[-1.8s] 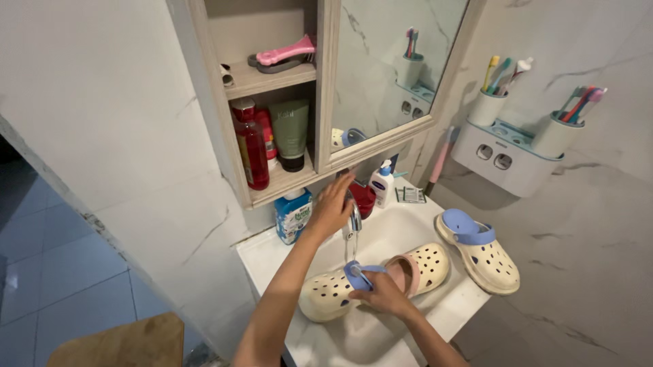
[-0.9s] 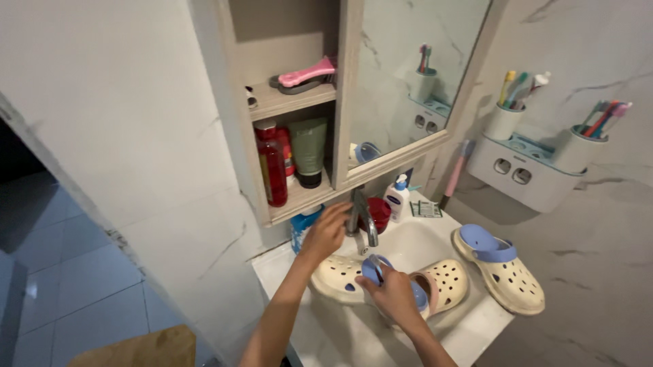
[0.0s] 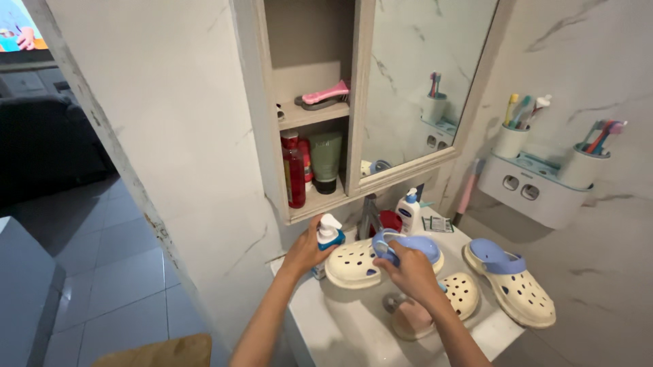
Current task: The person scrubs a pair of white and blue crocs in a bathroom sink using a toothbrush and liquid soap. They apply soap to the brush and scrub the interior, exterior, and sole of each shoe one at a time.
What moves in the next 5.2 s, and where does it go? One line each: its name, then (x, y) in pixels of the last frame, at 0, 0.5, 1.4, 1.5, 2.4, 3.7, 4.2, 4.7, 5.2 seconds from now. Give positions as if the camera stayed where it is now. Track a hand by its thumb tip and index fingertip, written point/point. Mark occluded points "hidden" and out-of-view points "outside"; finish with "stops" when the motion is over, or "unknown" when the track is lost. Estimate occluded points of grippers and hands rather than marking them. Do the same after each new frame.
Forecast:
cream croc with blue strap: (377, 259) (382, 262) (384, 267) (386, 273) (362, 308) (391, 279) (383, 278) (368, 279) (367, 278)
teal toothbrush: (391, 251) (396, 256) (409, 275) (409, 286) (395, 282) (422, 278) (421, 298) (432, 287) (400, 296)
blue liquid soap pump bottle: (326, 245) (324, 259) (327, 253) (327, 250) (337, 255) (319, 236) (317, 241) stops
left hand: (337, 247)/(320, 213) (334, 263)/(331, 222) (336, 250)/(328, 212) (334, 248)/(323, 214) (340, 259)/(347, 224) (321, 243)/(312, 230) (378, 284)/(393, 274) (338, 267)/(365, 258) (339, 266)/(366, 259)
right hand: (375, 262)/(386, 248) (383, 267)/(393, 249) (394, 284)/(400, 271) (397, 293)/(404, 279) (381, 304)/(372, 281) (407, 286)/(411, 276) (397, 281)/(410, 281) (426, 292)/(420, 285) (435, 321)/(408, 294)

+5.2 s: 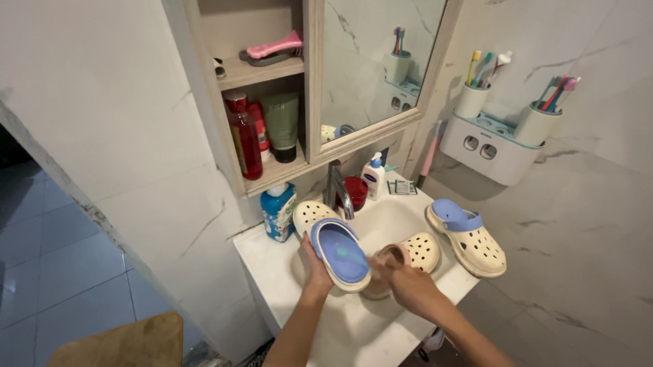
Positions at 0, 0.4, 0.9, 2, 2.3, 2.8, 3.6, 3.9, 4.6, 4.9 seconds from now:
cream croc with blue strap: (332, 245) (333, 244) (333, 246) (334, 239) (348, 231) (382, 201) (387, 204) (383, 209) (389, 197) (385, 197)
teal toothbrush: (364, 261) (358, 256) (357, 252) (349, 266) (380, 252) (412, 237) (402, 238) (409, 242) (406, 249) (405, 246)
left hand: (303, 235)/(330, 226) (307, 235)/(335, 231) (308, 235)/(336, 232) (307, 229)/(336, 224) (321, 218)/(351, 212) (358, 185)/(388, 186) (368, 180)/(395, 188) (363, 186)/(386, 190) (365, 179)/(390, 180) (364, 180)/(391, 182)
right hand: (397, 281)/(372, 258) (368, 275)/(361, 255) (362, 273)/(357, 258) (366, 288)/(359, 270) (395, 277)/(387, 261) (422, 263)/(420, 244) (417, 265)/(414, 244) (419, 267)/(413, 251) (422, 273)/(422, 256) (419, 266)/(420, 251)

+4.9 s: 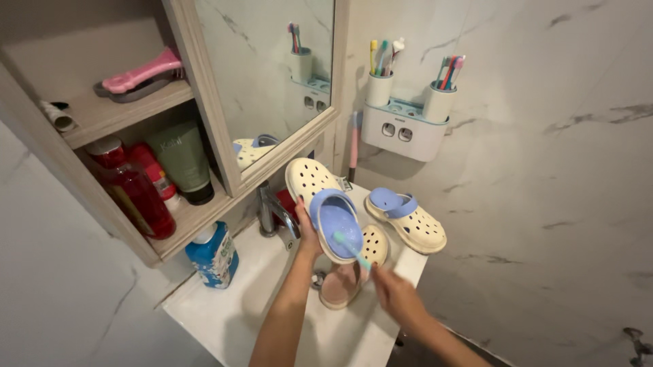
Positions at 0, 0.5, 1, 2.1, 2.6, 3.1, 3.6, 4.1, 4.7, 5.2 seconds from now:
cream croc with blue strap: (325, 209) (335, 212) (326, 226) (343, 246) (338, 245) (337, 249) (338, 247) (334, 248) (337, 245) (342, 247)
teal toothbrush: (358, 257) (359, 216) (353, 246) (357, 219) (350, 233) (346, 228) (371, 204) (368, 199) (364, 217) (370, 195)
left hand: (299, 198)/(327, 191) (309, 203)/(329, 198) (305, 214)/(329, 211) (339, 245)/(330, 212) (337, 245)/(328, 210) (338, 246)/(330, 211) (334, 244)/(327, 210) (333, 244)/(327, 211) (334, 245)/(329, 210) (338, 246)/(331, 209)
right hand: (377, 273)/(374, 258) (367, 244)/(364, 236) (370, 253)/(369, 246) (380, 234)/(369, 223) (381, 235)/(369, 220) (378, 231)/(366, 216) (386, 230)/(375, 215) (386, 231)/(375, 216) (386, 230)/(376, 217) (387, 224)/(378, 210)

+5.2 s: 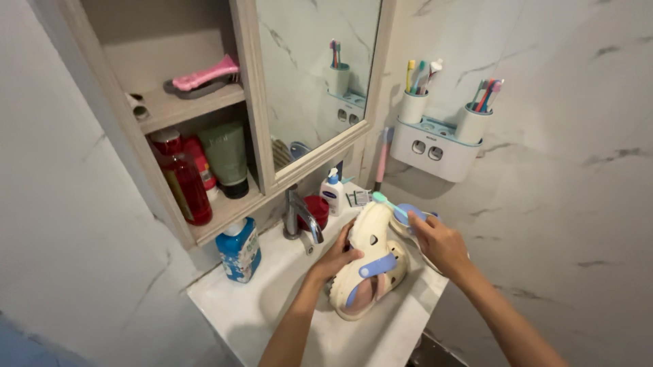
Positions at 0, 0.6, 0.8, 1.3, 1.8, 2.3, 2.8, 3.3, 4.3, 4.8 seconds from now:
cream croc with blue strap: (363, 257) (360, 250) (361, 249) (361, 249) (367, 252) (366, 242) (364, 238) (374, 238) (372, 228) (366, 231)
teal toothbrush: (396, 209) (373, 244) (370, 245) (384, 231) (395, 209) (381, 221) (378, 228) (394, 212) (385, 207) (389, 202)
left hand: (361, 254)/(356, 219) (359, 249)/(352, 213) (357, 249)/(352, 214) (354, 247)/(358, 223) (357, 241)/(360, 233) (357, 237)/(352, 213) (353, 235)/(337, 212) (362, 232)/(354, 209) (365, 227)/(353, 208) (358, 229)/(342, 205)
right hand: (410, 239)/(403, 224) (410, 248)/(399, 232) (406, 250)/(394, 234) (410, 240)/(405, 231) (404, 229)/(403, 221) (390, 238)/(390, 226) (397, 245)/(396, 227) (406, 238)/(402, 221) (398, 233)/(392, 216) (401, 230)/(398, 209)

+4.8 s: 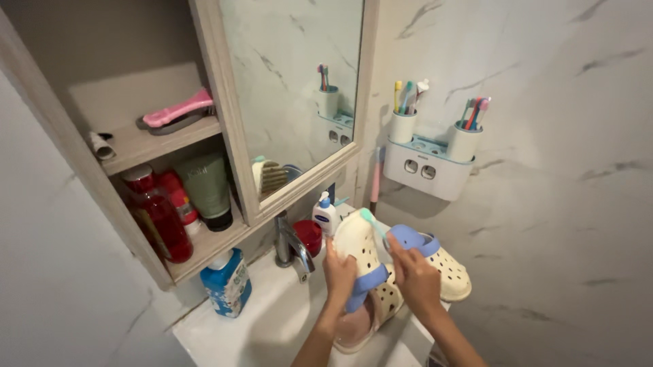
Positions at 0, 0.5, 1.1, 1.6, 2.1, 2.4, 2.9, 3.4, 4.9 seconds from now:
cream croc with blue strap: (359, 259) (354, 284) (356, 310) (359, 307) (346, 291) (347, 294) (337, 272) (340, 275) (344, 282)
teal toothbrush: (379, 230) (366, 268) (373, 268) (390, 256) (378, 260) (375, 244) (385, 243) (377, 268) (384, 265)
left hand: (350, 258)/(333, 233) (338, 265)/(340, 243) (339, 295)/(341, 273) (346, 283)/(350, 265) (330, 260)/(347, 257) (337, 255)/(355, 253) (334, 234)/(353, 228) (338, 238)/(356, 231) (337, 238)/(356, 233)
right hand: (394, 259)/(388, 238) (383, 283)/(376, 265) (394, 296)/(379, 277) (405, 278)/(400, 261) (392, 296)/(391, 282) (390, 283)/(389, 265) (399, 273)/(399, 253) (387, 293)/(385, 272) (393, 283)/(391, 265)

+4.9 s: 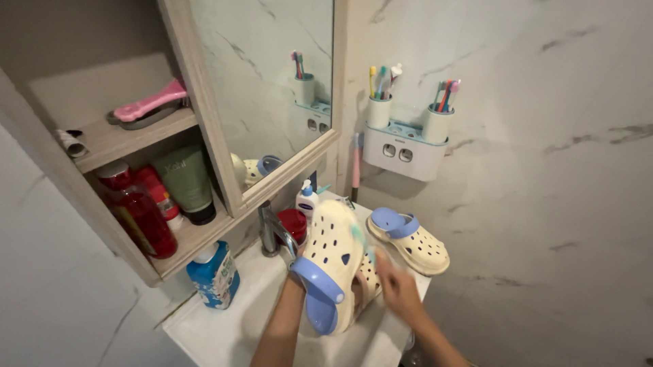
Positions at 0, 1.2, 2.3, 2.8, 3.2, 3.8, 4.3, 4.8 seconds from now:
cream croc with blue strap: (330, 266) (328, 261) (319, 262) (326, 265) (323, 261) (332, 268) (334, 269) (342, 259)
teal toothbrush: (367, 248) (365, 224) (362, 252) (360, 243) (367, 237) (359, 218) (368, 221) (380, 214)
left hand: (322, 225)/(341, 220) (310, 229)/(329, 225) (307, 232)/(325, 229) (308, 232)/(324, 228) (306, 227)/(326, 223) (314, 231)/(333, 228) (328, 242)/(338, 231) (339, 239)/(344, 217)
right hand: (376, 264)/(373, 247) (377, 255)/(372, 242) (374, 263)/(372, 247) (376, 264)/(369, 253) (379, 268)/(369, 255) (377, 237)/(372, 223) (382, 235)/(377, 222) (393, 232)/(388, 219)

